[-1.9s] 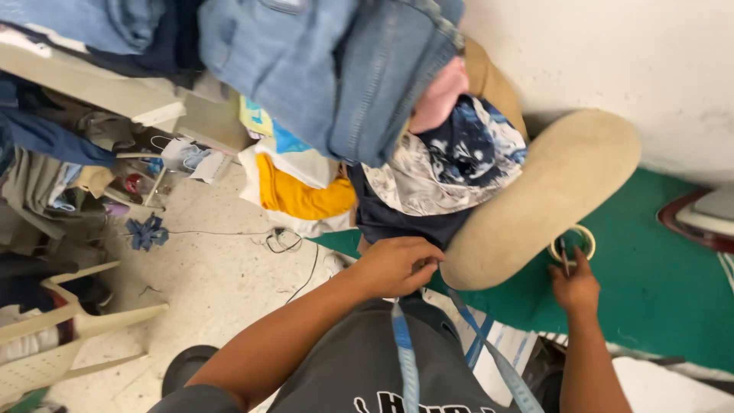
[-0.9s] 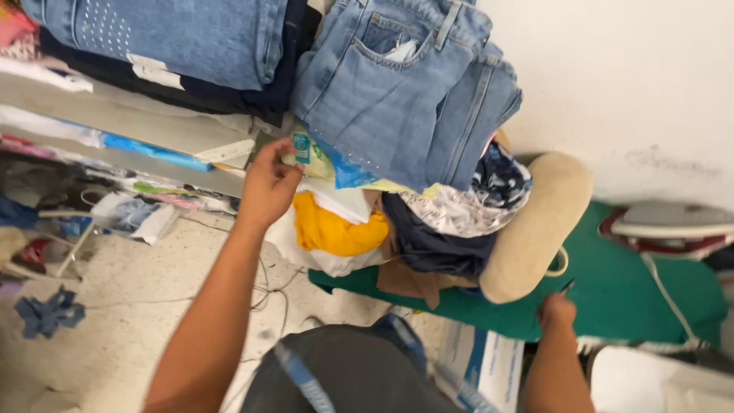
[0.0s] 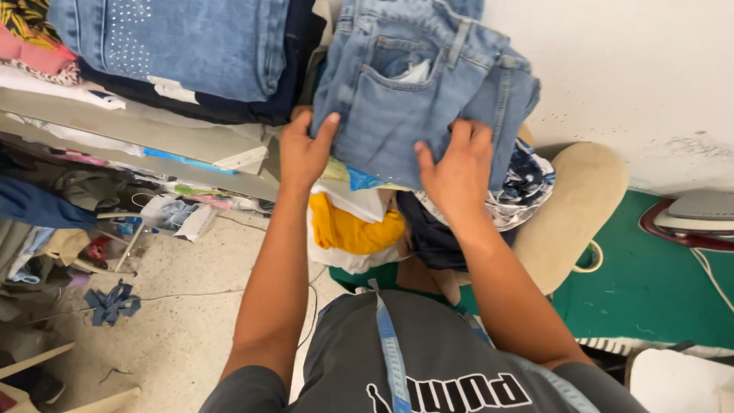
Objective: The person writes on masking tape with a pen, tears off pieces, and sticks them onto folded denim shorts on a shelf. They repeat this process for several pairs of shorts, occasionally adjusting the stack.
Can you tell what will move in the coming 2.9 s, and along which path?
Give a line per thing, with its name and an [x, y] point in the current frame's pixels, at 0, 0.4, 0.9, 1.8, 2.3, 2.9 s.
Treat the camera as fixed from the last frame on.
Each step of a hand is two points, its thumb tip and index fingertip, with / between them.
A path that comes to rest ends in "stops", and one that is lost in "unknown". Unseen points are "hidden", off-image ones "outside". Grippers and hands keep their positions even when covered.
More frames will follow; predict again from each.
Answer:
left hand: [334, 113]/[322, 129] [315, 96]/[320, 116] [325, 95]/[318, 123] [336, 102]/[308, 93] [330, 105]/[313, 118] [315, 88]/[333, 103]
right hand: [420, 148]/[454, 124] [453, 99]/[472, 88] [459, 112]/[492, 96] [431, 154]/[495, 123] [464, 142]/[487, 138] [461, 116]/[472, 128]

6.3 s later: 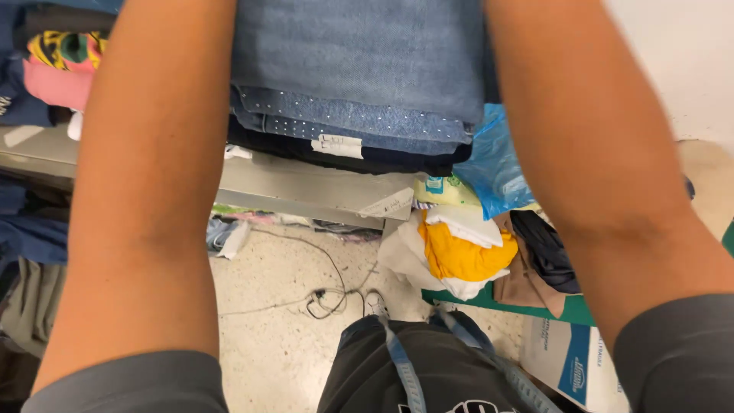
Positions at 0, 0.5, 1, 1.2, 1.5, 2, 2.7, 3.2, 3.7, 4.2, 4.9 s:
red pen with black cap: hidden hidden hidden hidden hidden [646, 282] [668, 279] [615, 294] [490, 330] outside outside
roll of masking tape: [717, 279] [717, 279] [717, 279] [717, 279] [717, 279] [717, 279] [704, 275] [648, 335] outside outside outside

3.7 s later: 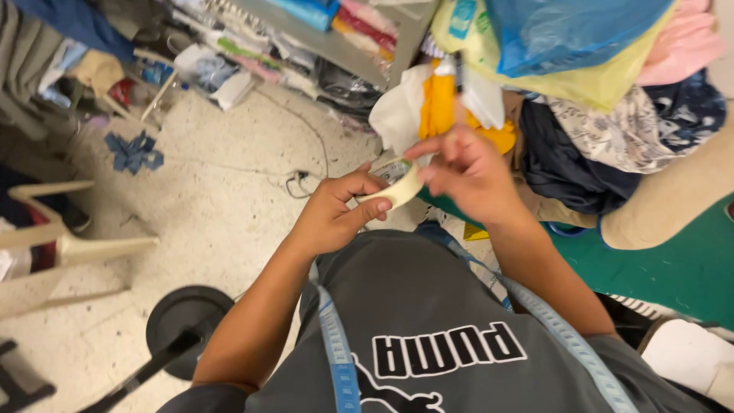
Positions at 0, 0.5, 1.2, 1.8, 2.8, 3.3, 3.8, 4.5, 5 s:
red pen with black cap: [460, 98] [460, 206] [516, 252] [518, 284] [527, 290] [527, 285] [534, 286] [538, 278] [533, 275]
roll of masking tape: [390, 184] [375, 216] [397, 263] [390, 263] [397, 271] [398, 272] [401, 273] [410, 276] [409, 275]
left hand: [390, 206]/[384, 209] [384, 247]/[382, 234] [423, 308]/[421, 288] [415, 311]/[410, 289] [421, 318]/[416, 297] [423, 319]/[414, 298] [423, 324]/[418, 298] stops
right hand: [427, 177]/[454, 167] [428, 205]/[423, 186] [432, 291]/[440, 279] [422, 288]/[445, 284] [432, 293]/[453, 294] [435, 288]/[459, 290] [438, 290]/[460, 290] [446, 291]/[471, 289] [447, 289]/[472, 288]

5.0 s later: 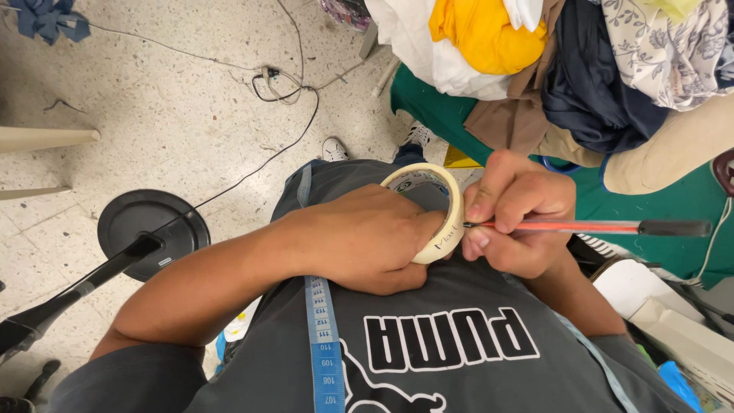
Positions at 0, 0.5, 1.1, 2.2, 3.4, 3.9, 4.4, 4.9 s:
red pen with black cap: [587, 227] [594, 227] [592, 274] [590, 256] [602, 244] [626, 210] [635, 209] hidden
roll of masking tape: [424, 212] [428, 216] [427, 217] [424, 220] [432, 223] [444, 211] [443, 160] [609, 110]
left hand: [422, 271]/[422, 241] [421, 274]/[426, 247] [418, 272]/[424, 253] [423, 275]/[413, 259] [428, 279]/[417, 262] [450, 271]/[426, 245] [446, 183]/[429, 167] [593, 185]/[561, 135]
right hand: [464, 232]/[497, 233] [475, 226]/[507, 231] [458, 251]/[489, 254] [455, 254]/[488, 259] [469, 250]/[501, 251] [538, 216]/[565, 219] [610, 197]/[610, 204] outside

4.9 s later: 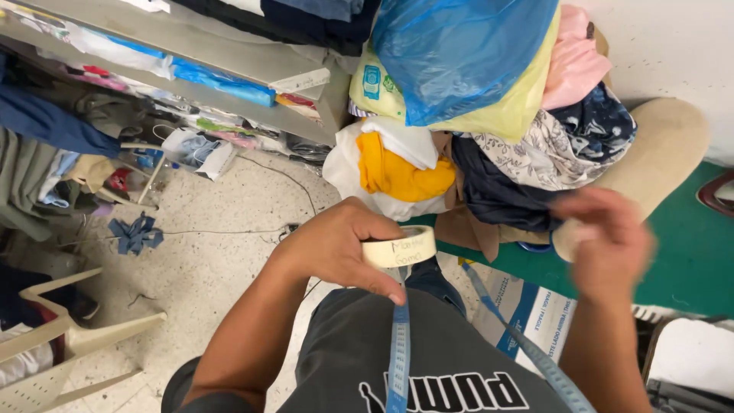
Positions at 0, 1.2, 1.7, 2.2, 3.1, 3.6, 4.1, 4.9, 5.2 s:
roll of masking tape: [398, 247] [281, 231] [307, 226] [317, 232] [321, 241] [342, 254] [397, 255] [531, 260] [693, 276]
handwritten piece of masking tape: hidden hidden hidden hidden hidden hidden [367, 266] [564, 262] [667, 260]
left hand: [402, 296]/[381, 267] [249, 259]/[246, 265] [273, 248]/[271, 241] [283, 255]/[283, 253] [273, 271]/[272, 264] [328, 265]/[321, 281] [355, 271]/[351, 292] [513, 249]/[499, 261] [697, 250]/[665, 263]
right hand: [596, 220]/[604, 188] [282, 265]/[287, 254] [298, 255]/[301, 244] [309, 259]/[310, 253] [311, 275]/[323, 268] [338, 277]/[343, 266] [382, 243]/[390, 240] [521, 248]/[531, 252] [678, 266]/[688, 270]

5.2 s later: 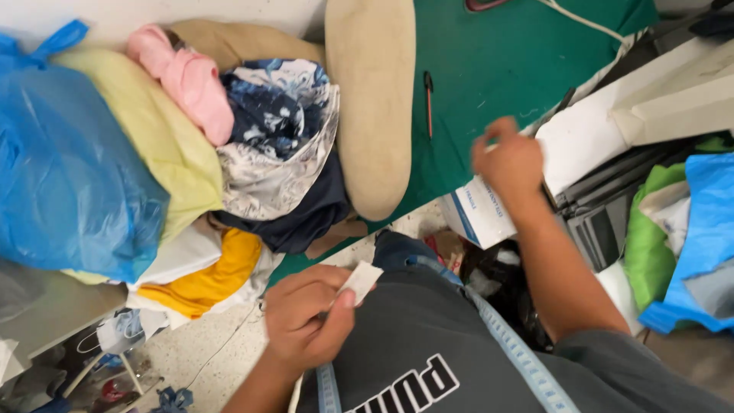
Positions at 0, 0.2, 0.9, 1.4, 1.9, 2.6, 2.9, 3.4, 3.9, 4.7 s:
roll of masking tape: [491, 146] [500, 108] [465, 121] [465, 121] [465, 121] [465, 121] [465, 121] [465, 121] [465, 121] [475, 99]
handwritten piece of masking tape: [360, 282] [343, 222] [222, 334] outside outside outside outside outside outside hidden
left hand: [353, 278]/[349, 303] [348, 230]/[337, 255] [153, 397]/[152, 412] outside outside outside outside outside outside/[45, 409] [409, 280]/[412, 262]
right hand: [472, 149]/[482, 147] [483, 115]/[490, 113] [236, 309]/[212, 288] outside outside outside outside outside [304, 338]/[300, 324] [458, 122]/[460, 111]

